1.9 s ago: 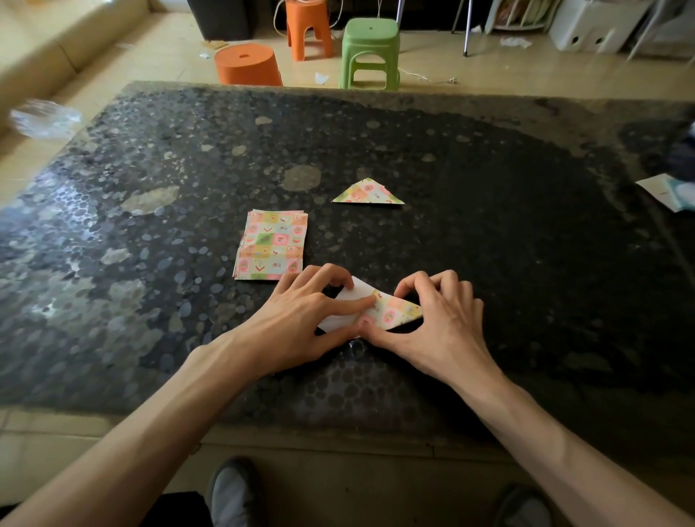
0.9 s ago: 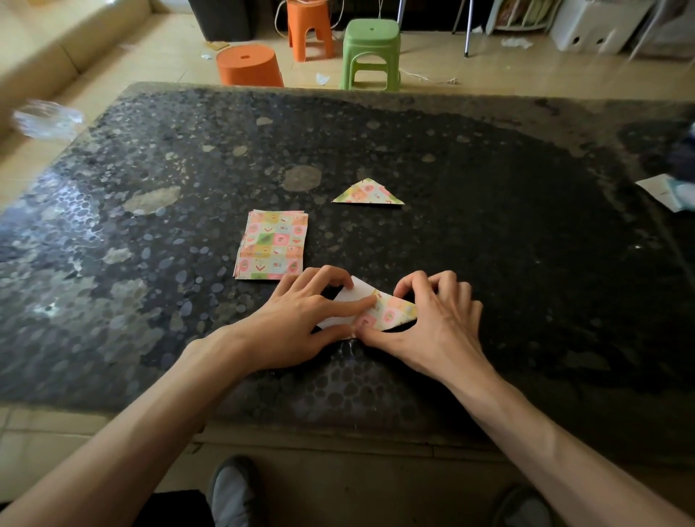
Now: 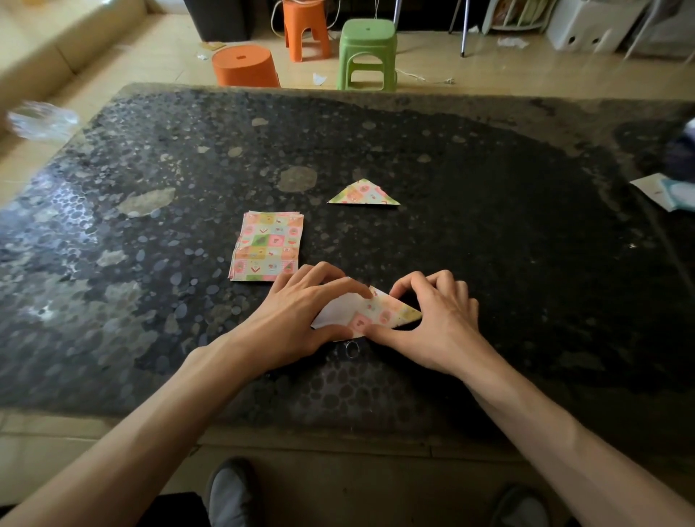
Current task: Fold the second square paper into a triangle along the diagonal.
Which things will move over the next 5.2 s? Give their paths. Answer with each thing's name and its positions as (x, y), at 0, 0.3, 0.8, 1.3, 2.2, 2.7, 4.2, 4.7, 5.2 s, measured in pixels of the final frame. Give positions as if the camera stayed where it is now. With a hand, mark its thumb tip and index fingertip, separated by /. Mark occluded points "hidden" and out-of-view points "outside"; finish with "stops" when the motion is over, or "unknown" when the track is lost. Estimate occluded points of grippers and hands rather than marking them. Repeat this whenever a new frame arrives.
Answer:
left hand: (357, 328)/(371, 289) (356, 329)/(371, 305) (359, 329)/(371, 307) (378, 321)/(373, 303) (377, 324)/(372, 304) (376, 325)/(372, 305) (346, 337)/(356, 301) (347, 322)/(348, 312) (376, 332)/(368, 322)
right hand: (356, 325)/(392, 295) (368, 325)/(393, 297) (383, 322)/(393, 295) (393, 323)/(393, 290) (432, 324)/(416, 283) (389, 316)/(410, 286) (418, 319)/(406, 291) (395, 314)/(393, 298) (393, 320)/(384, 311)

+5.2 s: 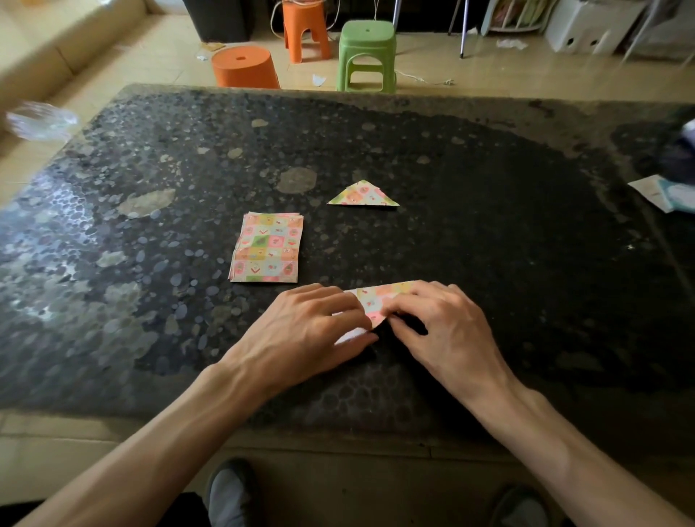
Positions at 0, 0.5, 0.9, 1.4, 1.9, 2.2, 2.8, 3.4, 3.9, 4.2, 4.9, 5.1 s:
left hand: (375, 333)/(367, 322) (374, 366)/(378, 320) (359, 333)/(371, 324) (373, 345)/(378, 330) (381, 344)/(379, 338) (385, 337)/(384, 333) (384, 330)/(377, 317) (385, 332)/(375, 329) (378, 340)/(380, 334) (375, 341)/(381, 334) (375, 343)/(379, 337) (377, 344)/(379, 340)
right hand: (392, 321)/(383, 312) (400, 309)/(394, 299) (396, 320)/(389, 307) (395, 352)/(389, 337) (398, 348)/(393, 341) (397, 342)/(395, 336) (394, 337)/(390, 324) (390, 341)/(386, 329) stops

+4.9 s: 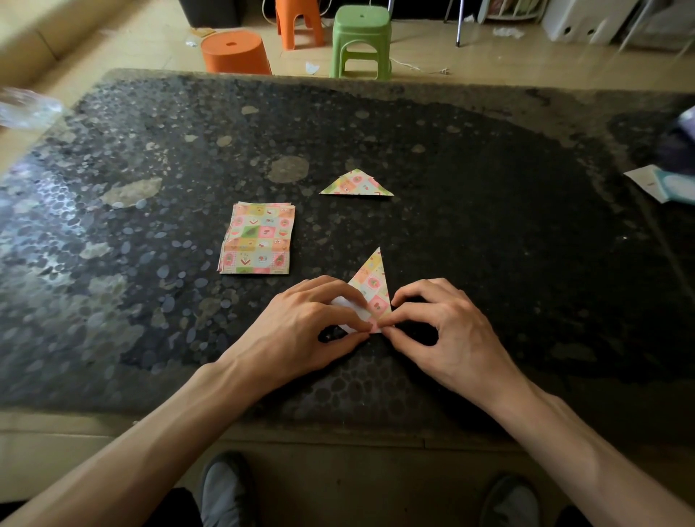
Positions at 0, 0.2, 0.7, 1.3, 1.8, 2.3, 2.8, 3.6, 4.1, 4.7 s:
right hand: (386, 334)/(381, 325) (382, 333)/(379, 324) (382, 330)/(380, 324) (381, 329)/(381, 325) (370, 327)/(382, 327) (366, 329)/(380, 325) (364, 330)/(380, 327) (362, 330)/(376, 292) (358, 331)/(373, 287) (370, 313)/(370, 288)

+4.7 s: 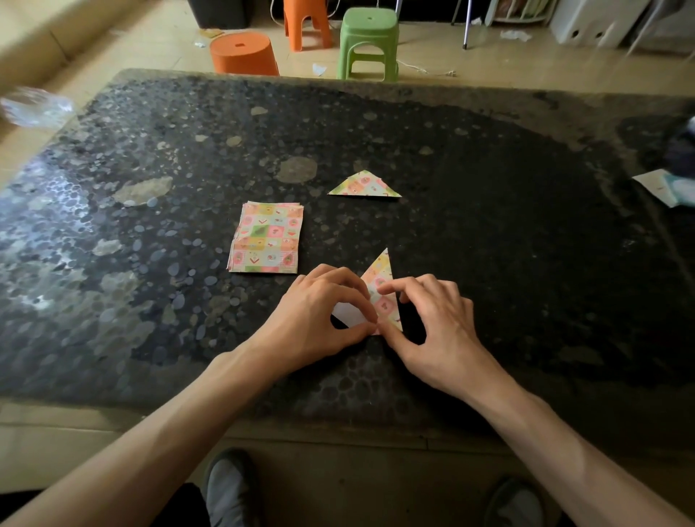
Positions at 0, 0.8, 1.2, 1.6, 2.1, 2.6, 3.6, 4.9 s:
patterned origami paper with white back: (375, 299) (375, 298) (375, 298) (374, 299) (371, 300) (372, 301) (370, 293) (373, 284)
left hand: (382, 327)/(377, 319) (377, 327)/(384, 318) (378, 328)/(384, 319) (368, 333)/(378, 313) (371, 330)/(371, 287) (370, 318)/(374, 291) (364, 320)/(361, 309) (369, 326)/(373, 288)
right hand: (378, 313)/(378, 288) (404, 322)/(381, 287) (396, 321)/(382, 295) (384, 321)/(380, 296) (374, 320)/(380, 282) (371, 324)/(378, 286) (385, 326)/(391, 318) (408, 312)/(402, 295)

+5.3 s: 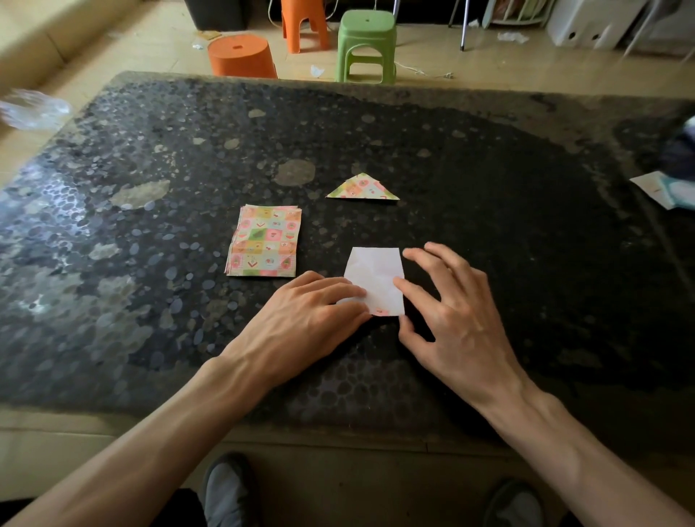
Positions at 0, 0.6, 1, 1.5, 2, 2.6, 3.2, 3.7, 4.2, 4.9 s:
left hand: (366, 315)/(362, 310) (373, 310)/(365, 313) (363, 317)/(364, 311) (370, 312)/(358, 316) (368, 304)/(349, 310) (369, 308)/(343, 312) (369, 307)/(344, 312) (372, 312)/(360, 301) stops
right hand: (409, 318)/(401, 284) (393, 324)/(394, 317) (396, 323)/(396, 316) (402, 310)/(402, 308) (398, 305)/(410, 308) (395, 302)/(410, 308) (393, 299)/(409, 306) (391, 302)/(408, 307) (390, 303)/(385, 298) (358, 315)/(390, 301)

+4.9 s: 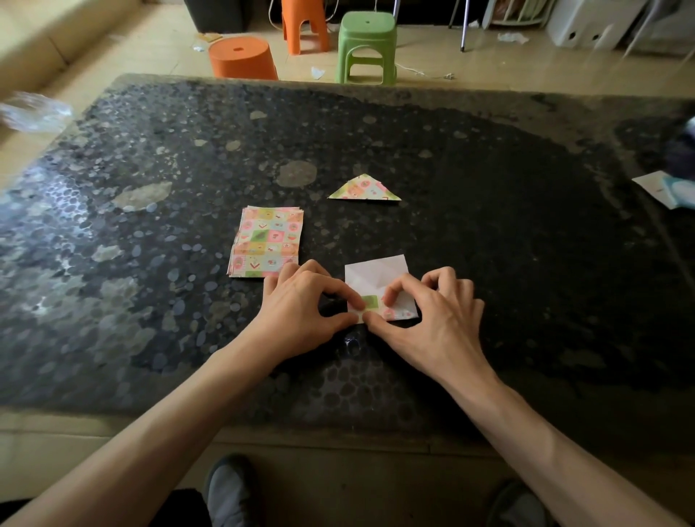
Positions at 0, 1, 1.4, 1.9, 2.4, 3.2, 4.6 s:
patterned origami paper with white back: (378, 289) (379, 289) (379, 289) (379, 289) (379, 289) (380, 288) (399, 289)
left hand: (363, 309)/(364, 299) (362, 312)/(367, 300) (360, 312)/(366, 300) (367, 309)/(365, 301) (380, 312)/(363, 301) (397, 311)/(363, 304) (390, 302)/(384, 292)
right hand: (361, 316)/(393, 302) (355, 318)/(394, 300) (361, 316)/(394, 300) (371, 312)/(392, 300) (382, 311)/(393, 301) (398, 312)/(395, 306) (416, 290)/(407, 269)

